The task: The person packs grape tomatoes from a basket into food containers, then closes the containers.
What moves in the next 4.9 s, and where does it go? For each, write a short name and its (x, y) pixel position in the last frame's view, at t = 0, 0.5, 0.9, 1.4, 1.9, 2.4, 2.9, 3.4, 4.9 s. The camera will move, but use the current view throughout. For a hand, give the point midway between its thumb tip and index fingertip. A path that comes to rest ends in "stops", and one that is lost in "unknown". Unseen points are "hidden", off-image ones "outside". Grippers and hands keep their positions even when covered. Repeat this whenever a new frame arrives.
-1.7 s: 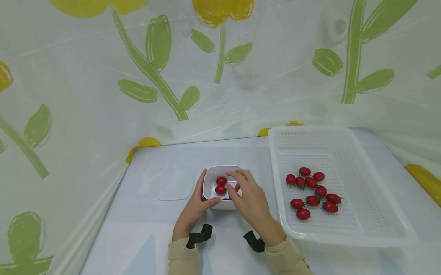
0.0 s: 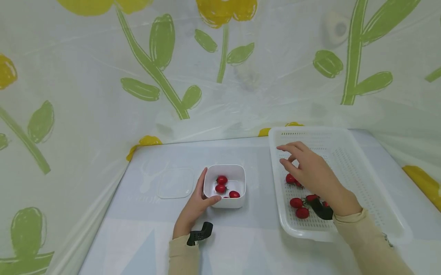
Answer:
red grape tomato: (304, 171) (304, 171) (304, 171) (305, 168) (299, 155) (281, 151) (255, 164) (239, 177) (230, 184)
right hand: (279, 157) (295, 161) (297, 170) (301, 176) (293, 156) (276, 153) (251, 168) (234, 179) (229, 183)

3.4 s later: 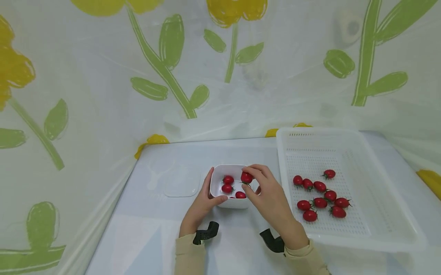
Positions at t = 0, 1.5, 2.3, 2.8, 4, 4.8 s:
red grape tomato: (247, 177) (237, 184) stops
right hand: (242, 180) (236, 184) (237, 183) (246, 180) (319, 163) (324, 176)

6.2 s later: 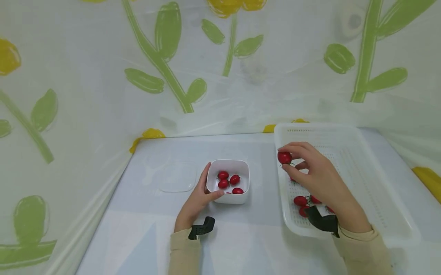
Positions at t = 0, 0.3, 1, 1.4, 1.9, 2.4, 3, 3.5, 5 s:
red grape tomato: (285, 157) (266, 165) (241, 167) (234, 170) (227, 178) (226, 180) (228, 187) hidden (227, 183)
right hand: (280, 160) (263, 168) (238, 170) (230, 173) (224, 180) (222, 182) (227, 177) (223, 178) (278, 162)

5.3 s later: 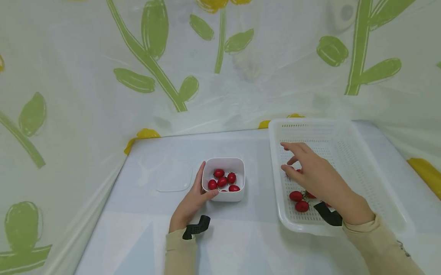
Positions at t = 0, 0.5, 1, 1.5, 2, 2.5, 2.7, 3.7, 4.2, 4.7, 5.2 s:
red grape tomato: (290, 172) (290, 172) (290, 172) (294, 171) (292, 161) (285, 147) (279, 148) (246, 166) (237, 169) (231, 175) (233, 176)
right hand: (281, 158) (290, 162) (287, 171) (290, 174) (288, 163) (280, 148) (275, 148) (245, 167) (234, 171) (226, 175) (230, 175)

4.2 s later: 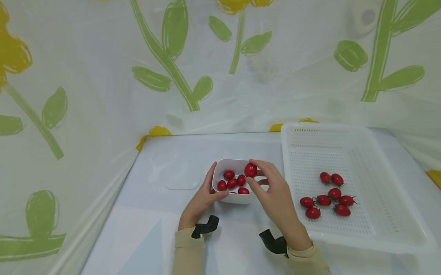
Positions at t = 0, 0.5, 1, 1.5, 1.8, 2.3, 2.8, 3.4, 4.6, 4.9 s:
red grape tomato: (251, 170) (243, 175) (245, 176) (243, 178) (233, 184) (230, 187) stops
right hand: (246, 172) (238, 175) (241, 176) (239, 178) (237, 180) (239, 179) (238, 179) (261, 172) (309, 165) (316, 170)

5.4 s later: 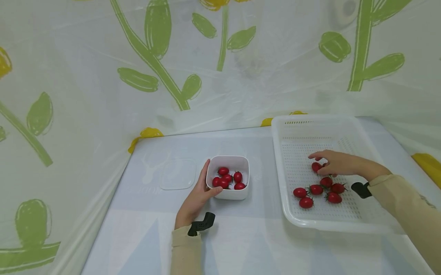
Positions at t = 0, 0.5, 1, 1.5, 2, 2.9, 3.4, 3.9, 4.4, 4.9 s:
red grape tomato: (316, 167) (314, 166) (313, 161) (310, 147) (296, 146) (264, 154) (256, 152) (237, 159) (234, 164) (236, 175)
right hand: (314, 167) (311, 171) (309, 165) (306, 150) (292, 146) (261, 154) (252, 151) (233, 159) (229, 165) (233, 167)

